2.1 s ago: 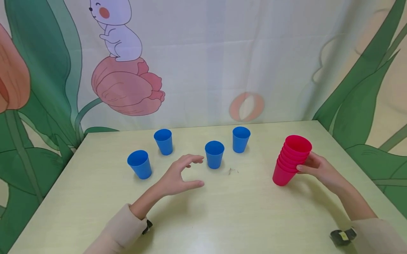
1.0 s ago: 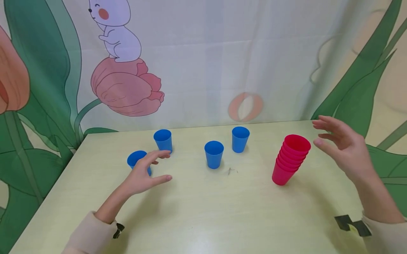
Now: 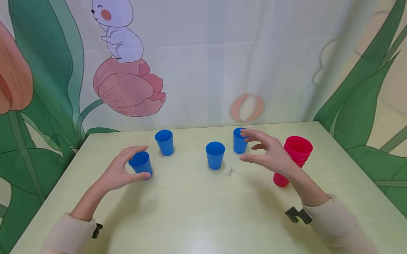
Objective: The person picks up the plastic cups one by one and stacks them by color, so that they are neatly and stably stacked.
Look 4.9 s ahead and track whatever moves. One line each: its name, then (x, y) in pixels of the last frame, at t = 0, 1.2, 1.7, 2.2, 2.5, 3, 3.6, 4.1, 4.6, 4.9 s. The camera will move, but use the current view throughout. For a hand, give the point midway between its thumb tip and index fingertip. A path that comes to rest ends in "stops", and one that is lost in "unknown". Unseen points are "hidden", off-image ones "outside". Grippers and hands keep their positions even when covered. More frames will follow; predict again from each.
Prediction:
blue plastic cup: (216, 155) (215, 156) (215, 155) (215, 155) (214, 156) (209, 153) (197, 151) (185, 147) (173, 142) (166, 140)
left hand: (154, 157) (143, 157) (146, 156) stops
right hand: (238, 142) (215, 145) (215, 148) (215, 148) (214, 148) (209, 145) (198, 143) (188, 139) (178, 133) (172, 132)

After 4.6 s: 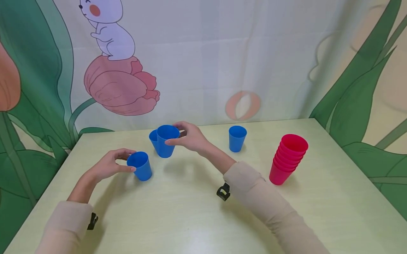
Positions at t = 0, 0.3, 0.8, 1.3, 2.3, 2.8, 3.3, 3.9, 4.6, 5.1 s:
blue plastic cup: (167, 141) (160, 140) (148, 142) (140, 146) (138, 155) (138, 159) stops
right hand: (172, 132) (166, 131) (155, 133) (148, 139) (143, 149) (143, 152) (143, 153) (153, 147) (165, 148) (178, 148)

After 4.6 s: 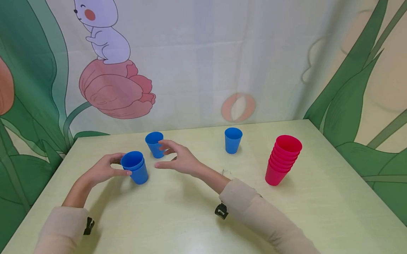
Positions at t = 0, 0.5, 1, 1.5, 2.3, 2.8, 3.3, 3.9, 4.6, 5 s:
blue plastic cup: (233, 140) (233, 140) (233, 140) (233, 140) (233, 140) (233, 140) (231, 140) (233, 141) (230, 141) (222, 141)
right hand: (161, 151) (174, 150) (187, 151) (200, 149) (223, 133) (231, 129) (231, 132) stops

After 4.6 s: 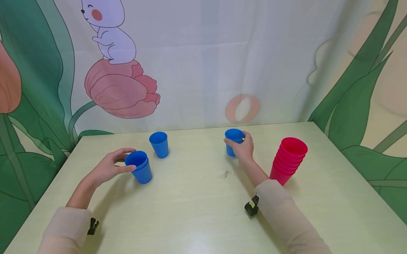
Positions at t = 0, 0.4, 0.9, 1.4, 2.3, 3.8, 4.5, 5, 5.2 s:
blue plastic cup: (233, 143) (226, 142) (216, 140) (198, 142) (173, 143) (145, 138) (137, 146) (136, 150) (136, 151)

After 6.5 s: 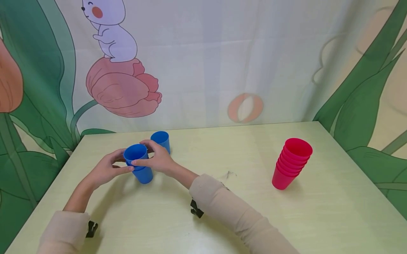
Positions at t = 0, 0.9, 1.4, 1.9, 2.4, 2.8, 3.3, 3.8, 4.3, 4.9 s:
right hand: (142, 150) (149, 146) (158, 137) (164, 135) (164, 136) (164, 136) (164, 137) (165, 137) (168, 136) (170, 136)

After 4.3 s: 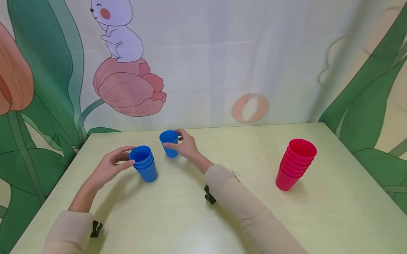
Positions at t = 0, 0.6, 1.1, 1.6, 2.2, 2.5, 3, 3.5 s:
blue plastic cup: (170, 144) (171, 143) (172, 143) (172, 143) (165, 139) (156, 135) (144, 134) (139, 139)
right hand: (173, 136) (175, 135) (175, 135) (176, 135) (169, 130) (161, 127) (150, 125) (146, 129)

